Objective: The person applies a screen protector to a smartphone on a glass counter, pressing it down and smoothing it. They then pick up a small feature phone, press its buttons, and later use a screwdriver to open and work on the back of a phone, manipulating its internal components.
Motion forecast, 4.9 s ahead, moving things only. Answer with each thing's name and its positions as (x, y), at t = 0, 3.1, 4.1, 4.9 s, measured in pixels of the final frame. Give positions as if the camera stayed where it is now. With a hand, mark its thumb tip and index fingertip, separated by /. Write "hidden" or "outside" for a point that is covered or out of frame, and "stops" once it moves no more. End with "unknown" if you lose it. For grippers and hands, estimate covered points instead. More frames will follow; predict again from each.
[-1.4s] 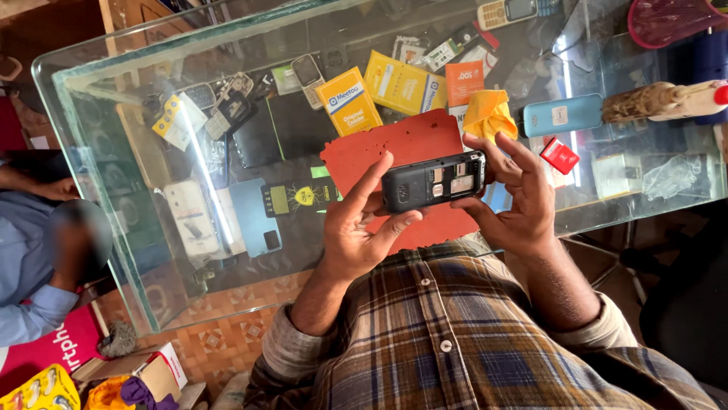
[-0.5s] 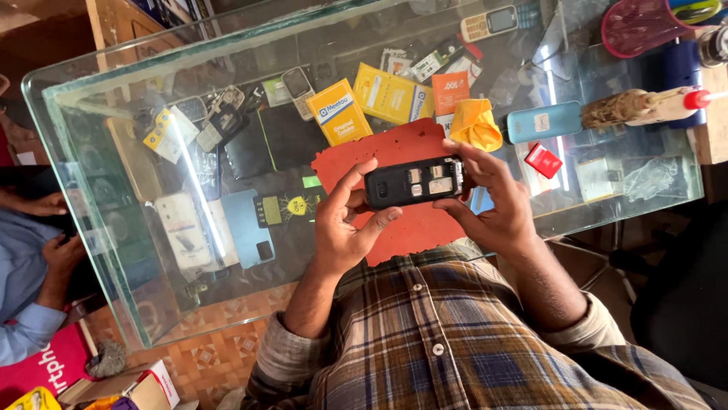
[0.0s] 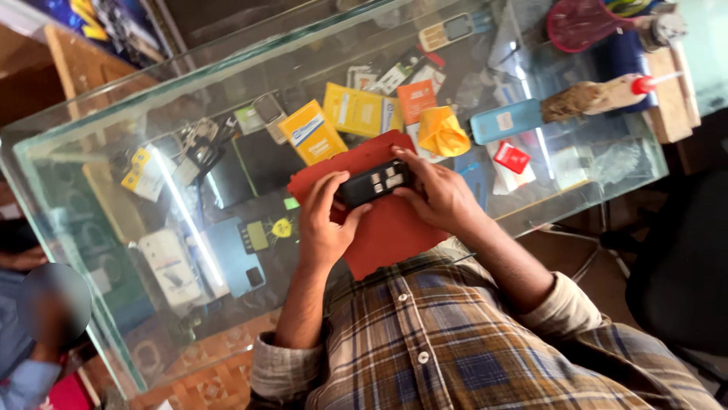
blue precision screwdriver: hidden hidden (409, 178) (393, 184)

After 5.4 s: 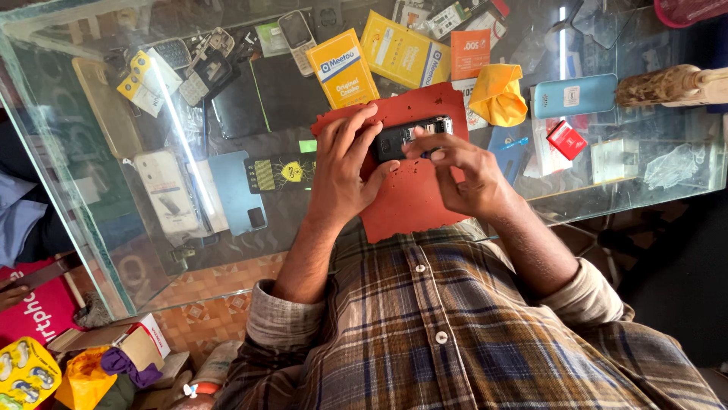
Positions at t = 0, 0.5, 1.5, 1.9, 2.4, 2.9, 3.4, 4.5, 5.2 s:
blue precision screwdriver: (429, 153) (428, 151) (434, 142) (438, 141) (453, 140) (475, 135) (468, 138) (459, 142) (485, 137)
left hand: (401, 164)/(378, 126) (400, 164)/(378, 126) (398, 164)/(379, 127) (398, 165)/(378, 127) (407, 171)/(399, 136) (431, 171)/(425, 152) (429, 170)/(421, 158) (423, 166)/(417, 161) (418, 159)/(410, 156)
right hand: (432, 162)/(438, 151) (428, 160)/(441, 147) (425, 158)/(453, 139) (425, 152)/(452, 130) (440, 152)/(466, 129) (462, 148)/(511, 112) (456, 151)/(500, 117) (445, 158)/(487, 125) (471, 152)/(513, 134)

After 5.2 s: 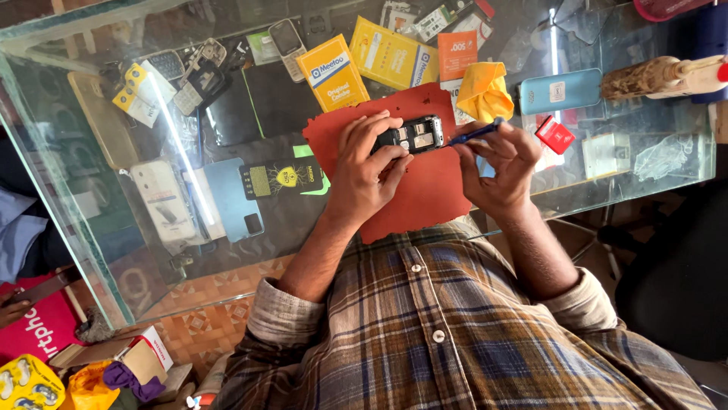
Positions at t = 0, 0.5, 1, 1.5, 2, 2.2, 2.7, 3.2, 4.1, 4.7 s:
blue precision screwdriver: (474, 133) (454, 151) (456, 140) (458, 141) (454, 144) (460, 132) (456, 146) (486, 134) (437, 165) (558, 102)
yellow cloth: (483, 92) (483, 92) (483, 92) (483, 92) (483, 92) (483, 92) (483, 92) (483, 92) (483, 92) (502, 100)
left hand: (409, 158)/(401, 155) (407, 159)/(400, 153) (406, 159)/(400, 153) (407, 158)/(401, 152) (407, 158)/(401, 152) (407, 158)/(401, 152) (407, 159)/(401, 153) (408, 158)/(401, 153) (406, 159)/(401, 153) (508, 117)/(509, 108)
right hand: (462, 150)/(501, 130) (434, 153)/(466, 148) (444, 147)/(465, 134) (451, 153)/(474, 134) (448, 151)/(468, 128) (445, 144)/(471, 114) (453, 152)/(464, 130) (470, 145)/(500, 107) (442, 162)/(439, 143) (551, 104)/(560, 102)

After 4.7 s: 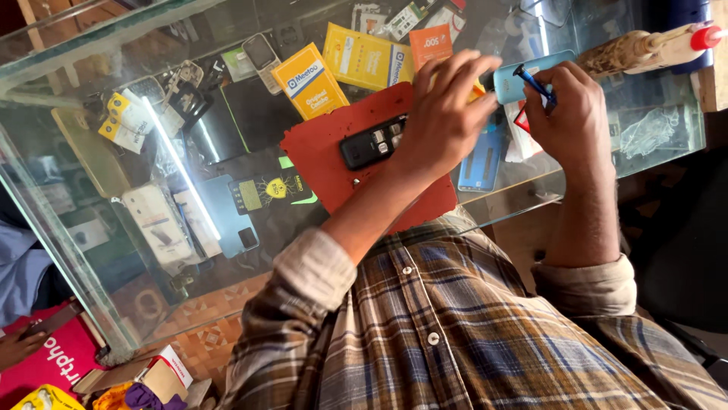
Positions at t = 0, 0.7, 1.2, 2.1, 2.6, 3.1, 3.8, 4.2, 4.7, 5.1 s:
blue precision screwdriver: (537, 87) (555, 109) (513, 150) (474, 124) (374, 159) (355, 186) hidden hidden (372, 155) (361, 167)
yellow cloth: (477, 92) (481, 127) (500, 179) (608, 118) stops
left hand: (486, 108)/(485, 99) (475, 131)/(483, 117) (483, 163)/(490, 143) (366, 177)/(328, 127) (361, 171)/(325, 127) (357, 171)/(332, 131) (357, 170)/(328, 132) (360, 169)/(334, 133) (356, 169)/(326, 131) (355, 167)/(327, 130)
right hand: (530, 90)/(539, 87) (527, 127)/(550, 102) (503, 161)/(516, 139) (461, 131)/(483, 111) (371, 169)/(388, 150) (363, 190)/(361, 190) (360, 172)/(344, 168) (363, 177)/(352, 170) (361, 168)/(358, 149) (369, 170)/(357, 156)

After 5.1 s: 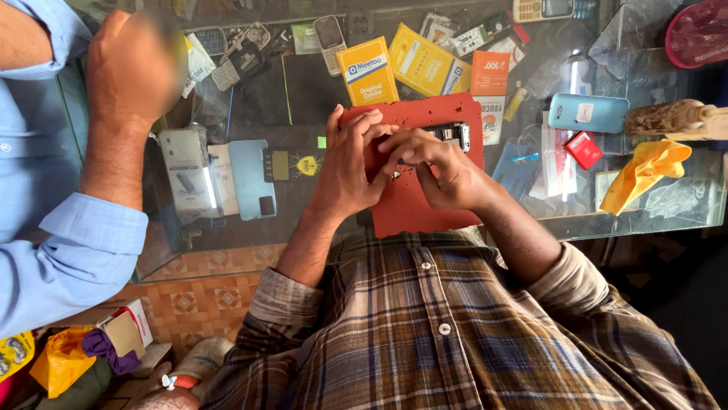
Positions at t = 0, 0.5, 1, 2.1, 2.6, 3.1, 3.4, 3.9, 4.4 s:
black feature phone with open back: (431, 140) (430, 142) (431, 139) (439, 128) (443, 119) stops
blue precision screwdriver: (404, 161) (432, 128) (422, 112) hidden hidden hidden (405, 130) (410, 117) (408, 129)
left hand: (392, 162)/(379, 118) (396, 169)/(390, 150) (394, 159)/(389, 158) (382, 156)/(375, 152) (395, 167)/(401, 149) (403, 178)/(411, 150) stops
right hand: (407, 166)/(408, 147) (427, 144)/(451, 112) (417, 128)/(447, 87) (401, 135)/(404, 118) (400, 130)/(400, 114) (406, 134)/(406, 117) (404, 131)/(406, 108) (402, 130)/(413, 101) (406, 130)/(410, 100)

